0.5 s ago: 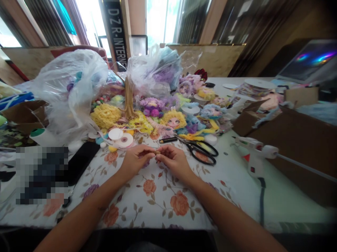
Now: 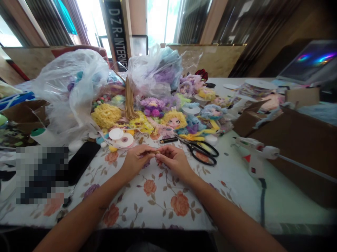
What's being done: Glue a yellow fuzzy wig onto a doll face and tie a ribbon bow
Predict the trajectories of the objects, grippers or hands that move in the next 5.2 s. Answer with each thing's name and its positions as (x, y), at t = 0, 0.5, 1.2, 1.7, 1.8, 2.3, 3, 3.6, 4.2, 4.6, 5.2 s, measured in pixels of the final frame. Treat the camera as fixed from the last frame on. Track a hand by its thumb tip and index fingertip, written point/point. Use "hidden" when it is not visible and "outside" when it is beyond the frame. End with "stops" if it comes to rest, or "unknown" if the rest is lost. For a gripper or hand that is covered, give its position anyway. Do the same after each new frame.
doll head with fuzzy yellow hair: (174, 121) (174, 121) (174, 121) (174, 121) (174, 121) (172, 118) (180, 116) (151, 156) (150, 154) (154, 150) (154, 150)
small gold ribbon bow: (157, 153) (160, 146) (158, 148) (158, 146) (158, 143) hidden hidden hidden hidden hidden hidden
small gold ribbon bow: hidden hidden (154, 149) (149, 145) (145, 141) (142, 141) (141, 141) (144, 140) (142, 139) (137, 137) (136, 137)
left hand: (154, 153)/(155, 148) (145, 141)/(144, 140) (154, 151)/(154, 149) (151, 148)/(150, 147) (148, 145)/(146, 144) (145, 144)/(143, 144) (142, 142)/(139, 140) (144, 146)/(147, 140) (142, 141)/(143, 141) (135, 137)/(135, 134) (133, 135)/(135, 133)
right hand: (156, 154)/(159, 152) (160, 148)/(162, 146) (158, 152)/(158, 149) (158, 150)/(159, 148) (158, 149)/(158, 147) (174, 118)/(181, 110) (179, 121)/(188, 112) (152, 161)/(155, 146) (153, 159)/(154, 146) (169, 141)/(170, 136) unknown

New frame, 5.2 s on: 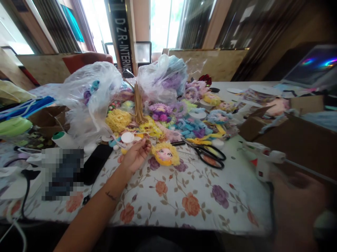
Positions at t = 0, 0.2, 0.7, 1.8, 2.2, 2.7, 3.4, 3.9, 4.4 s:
white hot glue gun: (263, 156) (263, 156) (256, 154) (180, 161) (179, 161) (181, 159) (178, 164) stops
left hand: (145, 140)/(147, 138) (146, 140)/(147, 137) (146, 141)/(147, 138) (146, 140)/(146, 140) (150, 143)/(149, 139) (151, 144)/(151, 139) (149, 142)/(151, 143) stops

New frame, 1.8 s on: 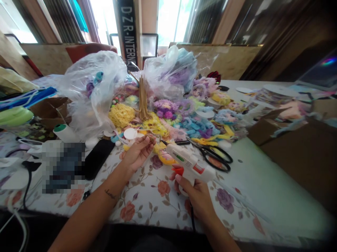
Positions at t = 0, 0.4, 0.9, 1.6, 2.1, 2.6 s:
left hand: (150, 138)/(150, 137) (154, 141)/(154, 137) (155, 143)/(155, 137) (153, 140)/(156, 141) stops
right hand: (176, 173)/(173, 166) (177, 171)/(172, 169) (180, 169)/(173, 168) (174, 175)/(172, 171) (175, 174)/(173, 180) (175, 174)/(174, 181)

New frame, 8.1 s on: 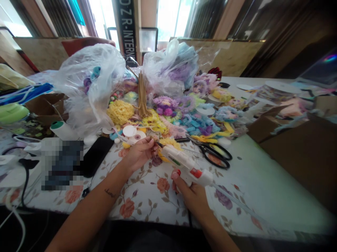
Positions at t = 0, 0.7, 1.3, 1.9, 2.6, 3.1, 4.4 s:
white hot glue gun: (186, 166) (187, 166) (306, 168) (282, 160) stops
small gold ribbon bow: (155, 141) (151, 136) (149, 136) (151, 137) (153, 138) (156, 145) (158, 152)
left hand: (156, 139)/(157, 139) (149, 134)/(150, 135) (145, 134)/(146, 133) (148, 135)/(149, 134) (152, 137)/(152, 136) (154, 145)/(157, 145) (158, 155)/(160, 154)
right hand: (174, 172)/(172, 176) (173, 172)/(171, 179) (276, 168)/(271, 170) (270, 178)/(280, 192) (168, 151)/(176, 151) (169, 164)/(175, 146) (171, 160)/(174, 153)

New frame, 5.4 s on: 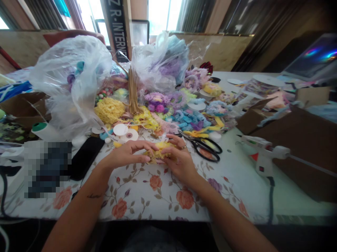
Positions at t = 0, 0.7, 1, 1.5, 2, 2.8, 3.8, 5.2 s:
left hand: (149, 160)/(154, 157) (150, 166)/(154, 163) (151, 167)/(155, 163) (150, 161)/(153, 158) (152, 148)/(154, 148) (156, 144)/(157, 143) (156, 146)/(158, 145) (156, 146)/(157, 147)
right hand: (164, 155)/(161, 155) (165, 156)/(162, 155) (164, 156)/(161, 151) (165, 156)/(159, 154) (164, 155)/(158, 153) (163, 155)/(157, 153) (163, 154)/(157, 153) (160, 154)/(172, 135)

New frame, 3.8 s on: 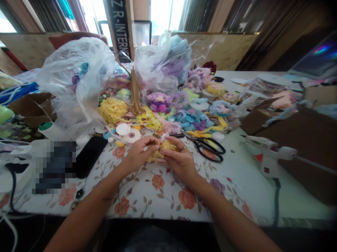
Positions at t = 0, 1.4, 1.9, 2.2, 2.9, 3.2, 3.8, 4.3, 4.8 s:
right hand: (165, 154)/(159, 153) (162, 153)/(174, 134) (162, 155)/(174, 141) (163, 155)/(174, 142) (162, 155)/(176, 131) stops

